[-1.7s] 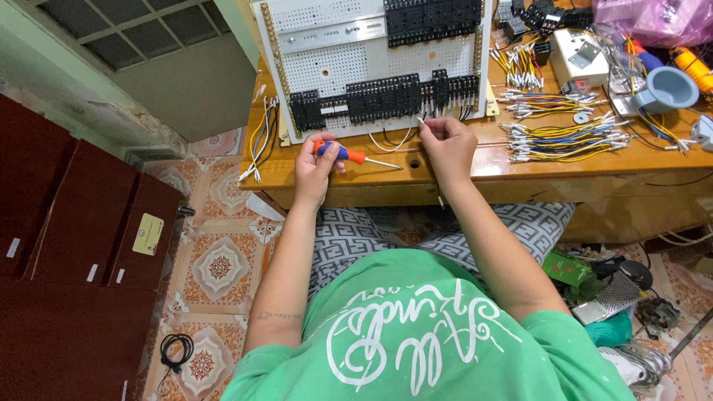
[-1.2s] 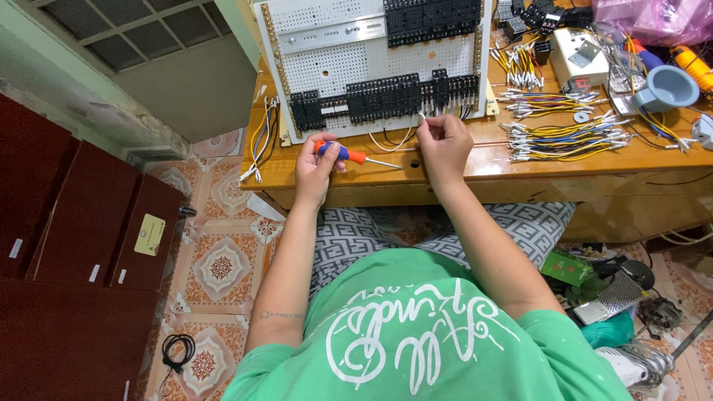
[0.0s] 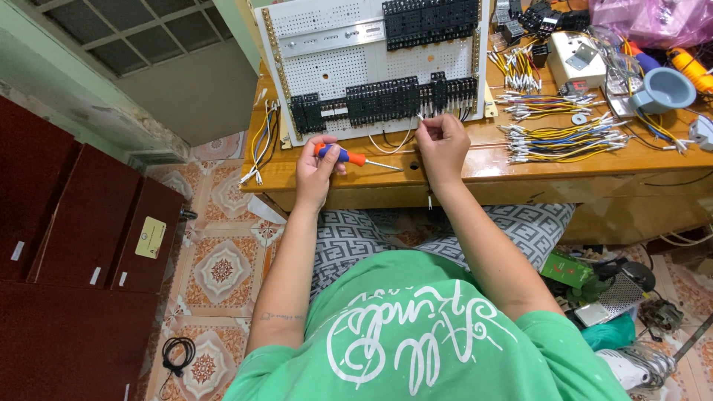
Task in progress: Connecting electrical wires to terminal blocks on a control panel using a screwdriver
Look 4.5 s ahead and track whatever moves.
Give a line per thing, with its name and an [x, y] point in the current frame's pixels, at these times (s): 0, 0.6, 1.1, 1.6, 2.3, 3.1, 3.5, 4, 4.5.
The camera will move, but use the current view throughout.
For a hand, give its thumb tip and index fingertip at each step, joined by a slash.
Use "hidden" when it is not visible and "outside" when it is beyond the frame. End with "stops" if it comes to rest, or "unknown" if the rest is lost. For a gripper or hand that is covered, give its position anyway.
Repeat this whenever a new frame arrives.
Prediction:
orange and blue screwdriver: [356, 159] [356, 160] [357, 159] [357, 159] [356, 159] [357, 159] [358, 159] [357, 159] [347, 127]
left hand: [335, 147]/[333, 140] [335, 147]/[333, 140] [335, 146]/[334, 140] [335, 147]/[333, 140] [335, 148]/[333, 140] [336, 148]/[334, 141] [335, 147]/[333, 140] [335, 147]/[333, 139] [319, 123]/[311, 106]

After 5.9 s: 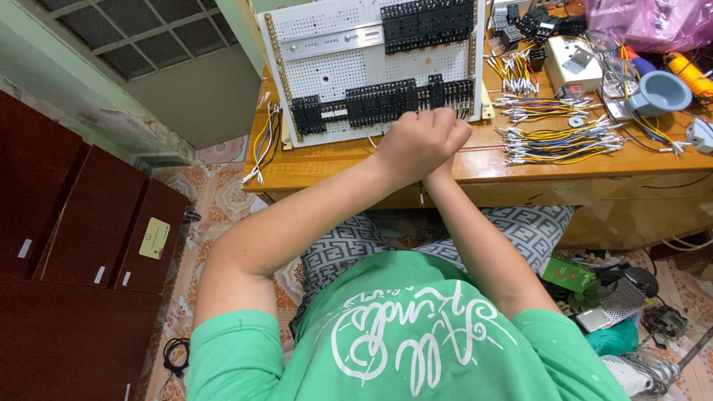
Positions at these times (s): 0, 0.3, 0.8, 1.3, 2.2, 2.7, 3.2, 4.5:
orange and blue screwdriver: hidden [433, 122] hidden hidden [400, 143] [355, 133] hidden hidden
short black wire with white ends: [421, 189] [419, 192] [420, 195] [419, 195] [418, 180] [402, 160] [401, 143] hidden
left hand: [448, 125]/[451, 125] [443, 129]/[454, 114] [456, 124]/[467, 98] [450, 115]/[456, 89] [398, 140]/[391, 139] [352, 128]/[346, 126] [373, 125]/[368, 123] [391, 134]/[395, 100]
right hand: [423, 129]/[425, 138] [458, 168]/[460, 175] [468, 192]/[470, 195] [470, 194]/[471, 195] [411, 147]/[409, 142] [392, 188]/[386, 180] [384, 149]/[389, 144] [393, 134]/[392, 139]

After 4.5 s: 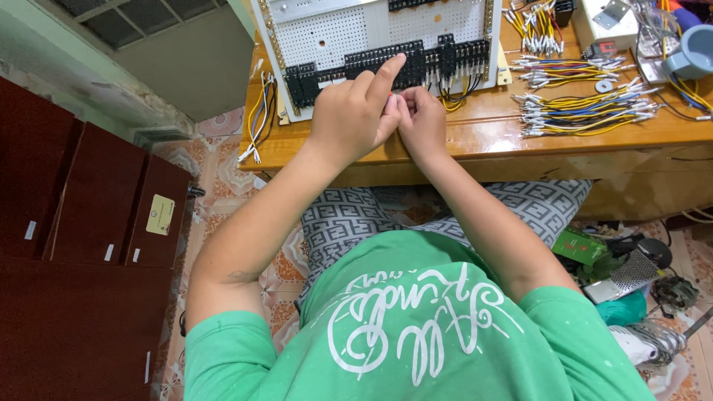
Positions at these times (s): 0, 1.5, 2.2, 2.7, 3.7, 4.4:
left hand: [395, 99]/[399, 58] [399, 106]/[406, 72] [397, 102]/[406, 57] [395, 103]/[421, 66] [399, 106]/[417, 61] [393, 102]/[410, 65]

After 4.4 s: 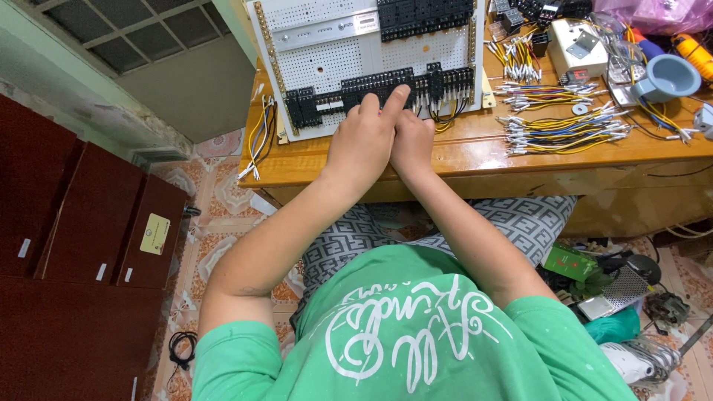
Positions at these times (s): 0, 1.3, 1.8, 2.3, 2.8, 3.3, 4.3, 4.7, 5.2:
orange and blue screwdriver: hidden [332, 104] [297, 127] [295, 132] [298, 134] [299, 134] [307, 129] stops
short black wire with white ends: hidden hidden hidden hidden [522, 101] [440, 134] [408, 159] stops
left hand: [388, 121]/[403, 87] [308, 119]/[309, 105] [309, 134]/[312, 124] [299, 134]/[316, 136] [303, 136]/[319, 138] [306, 138]/[321, 141] [310, 140]/[323, 132] [311, 140]/[325, 132] [316, 143]/[312, 131]
right hand: [384, 125]/[386, 129] [384, 130]/[385, 127] [392, 149]/[385, 139] [515, 116]/[516, 112] [516, 102]/[514, 96] [441, 94]/[445, 99] [411, 123]/[412, 125] stops

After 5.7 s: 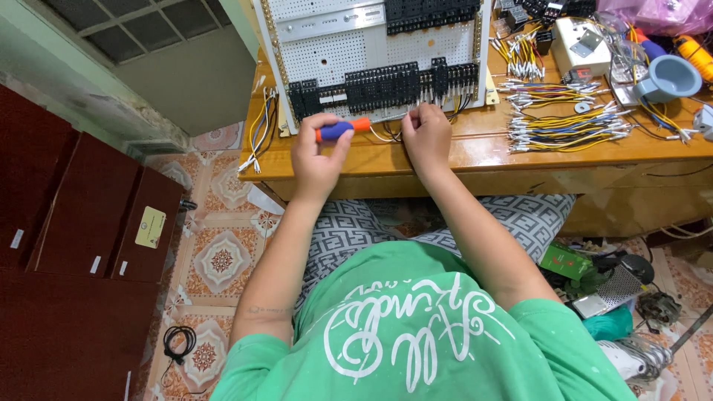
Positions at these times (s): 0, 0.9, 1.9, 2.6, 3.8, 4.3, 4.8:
orange and blue screwdriver: [361, 125] hidden hidden hidden [342, 124] [324, 131] [364, 117]
left hand: [348, 132]/[336, 120] [412, 117]/[415, 112] [423, 118]/[432, 91] [424, 123]/[433, 92] [309, 124]/[318, 124] [287, 131]/[297, 129] [345, 119]/[344, 117]

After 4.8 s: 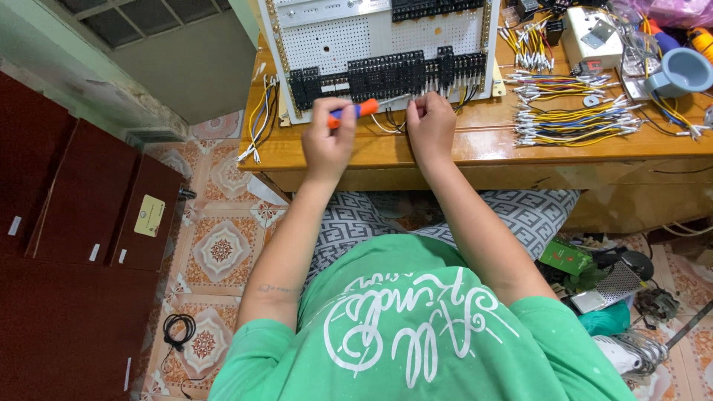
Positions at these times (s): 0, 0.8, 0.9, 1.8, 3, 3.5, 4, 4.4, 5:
orange and blue screwdriver: [369, 107] [424, 100] [426, 101] hidden [312, 108] [313, 116] [312, 111] [353, 109] hidden
short black wire with white ends: [410, 145] hidden hidden hidden [415, 128] [407, 127] [406, 119] [403, 120] hidden
left hand: [350, 108]/[349, 107] [436, 107]/[435, 93] [439, 107]/[454, 81] [433, 98]/[438, 58] [282, 113]/[283, 108] [286, 122]/[285, 117] [285, 115]/[282, 111] [356, 122]/[349, 112] [384, 108]/[378, 85]
right hand: [412, 105]/[415, 110] [409, 110]/[416, 112] [410, 110]/[416, 112] [412, 108]/[415, 107] [399, 157]/[394, 153] [381, 152]/[375, 144] [369, 123]/[370, 119] [374, 112]/[376, 109] [384, 107]/[374, 113]

